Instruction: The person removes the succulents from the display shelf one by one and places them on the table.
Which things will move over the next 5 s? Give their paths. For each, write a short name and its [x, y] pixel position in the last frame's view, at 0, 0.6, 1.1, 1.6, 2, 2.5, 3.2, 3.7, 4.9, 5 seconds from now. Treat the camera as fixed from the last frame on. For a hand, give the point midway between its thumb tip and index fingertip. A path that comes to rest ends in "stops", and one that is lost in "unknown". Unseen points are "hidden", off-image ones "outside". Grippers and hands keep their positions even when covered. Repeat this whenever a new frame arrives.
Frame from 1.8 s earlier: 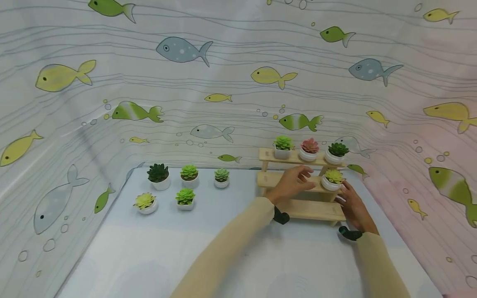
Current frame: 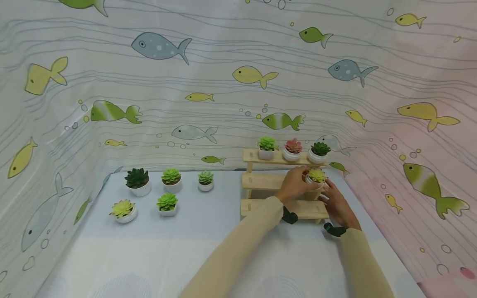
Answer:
yellow-green succulent in round white pot: [315, 179] [313, 179] [309, 176] [300, 176] [291, 177] [279, 178] [262, 179] [249, 184] [217, 196] [215, 197]
left hand: [313, 178] [310, 178] [306, 176] [297, 174] [288, 177] [275, 177] [258, 179] [244, 183] [212, 196] [210, 197]

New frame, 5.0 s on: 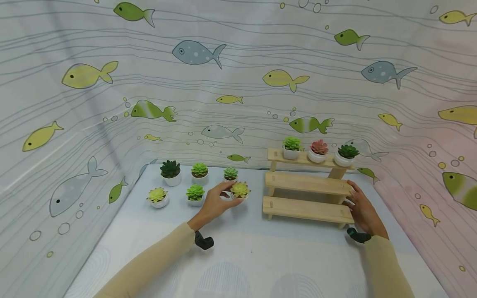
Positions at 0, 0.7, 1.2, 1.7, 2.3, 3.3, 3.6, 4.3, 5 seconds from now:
yellow-green succulent in round white pot: [239, 191] [231, 197] stops
left hand: [234, 191] [224, 195] [223, 197] [223, 197] [226, 191] [257, 163] [268, 156] [280, 148] [285, 145]

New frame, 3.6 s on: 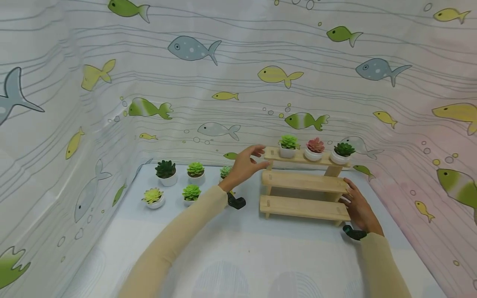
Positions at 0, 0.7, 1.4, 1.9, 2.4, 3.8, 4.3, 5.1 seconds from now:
bright green succulent in square white pot: [288, 147] [288, 147] [288, 146] [288, 146] [288, 147] [268, 156] [259, 162] [241, 175]
left hand: [264, 154] [276, 146] [281, 143] [282, 144] [281, 145] [261, 155] [252, 161] [231, 173]

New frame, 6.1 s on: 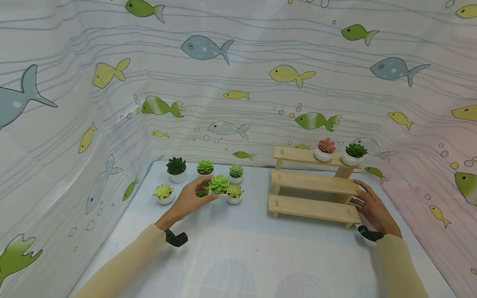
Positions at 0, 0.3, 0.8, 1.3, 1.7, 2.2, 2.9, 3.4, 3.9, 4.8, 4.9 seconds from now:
bright green succulent in square white pot: [218, 187] [212, 191] [196, 194] [180, 200] [170, 205] [158, 210] [154, 215] stops
left hand: [210, 187] [204, 191] [188, 196] [171, 200] [160, 205] [150, 210] [145, 215] [143, 216] [142, 207] [175, 178] [179, 176]

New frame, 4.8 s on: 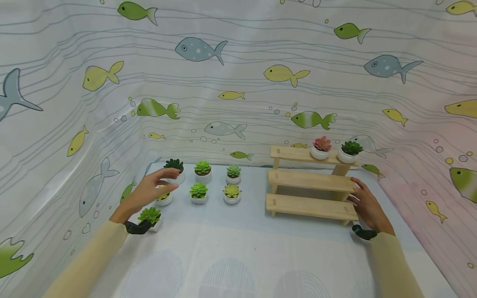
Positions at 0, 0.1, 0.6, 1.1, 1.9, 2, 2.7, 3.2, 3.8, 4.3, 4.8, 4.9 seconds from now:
left hand: [172, 179] [176, 178] [195, 171] [213, 164] [249, 154] [252, 153] [281, 149] [299, 149] [311, 147] [314, 146] [317, 148] [318, 148]

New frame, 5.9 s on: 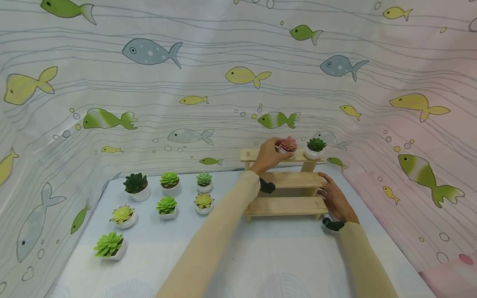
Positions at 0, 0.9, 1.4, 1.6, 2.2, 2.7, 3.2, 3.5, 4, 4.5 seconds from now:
pink succulent in round white pot: [287, 147] [277, 148] [268, 152] [265, 154] [250, 164] [237, 176] [225, 185] [217, 195] [202, 206] [186, 217]
left hand: [285, 148] [274, 148] [266, 152] [262, 154] [247, 166] [233, 177] [222, 186] [213, 196] [198, 208] [181, 217]

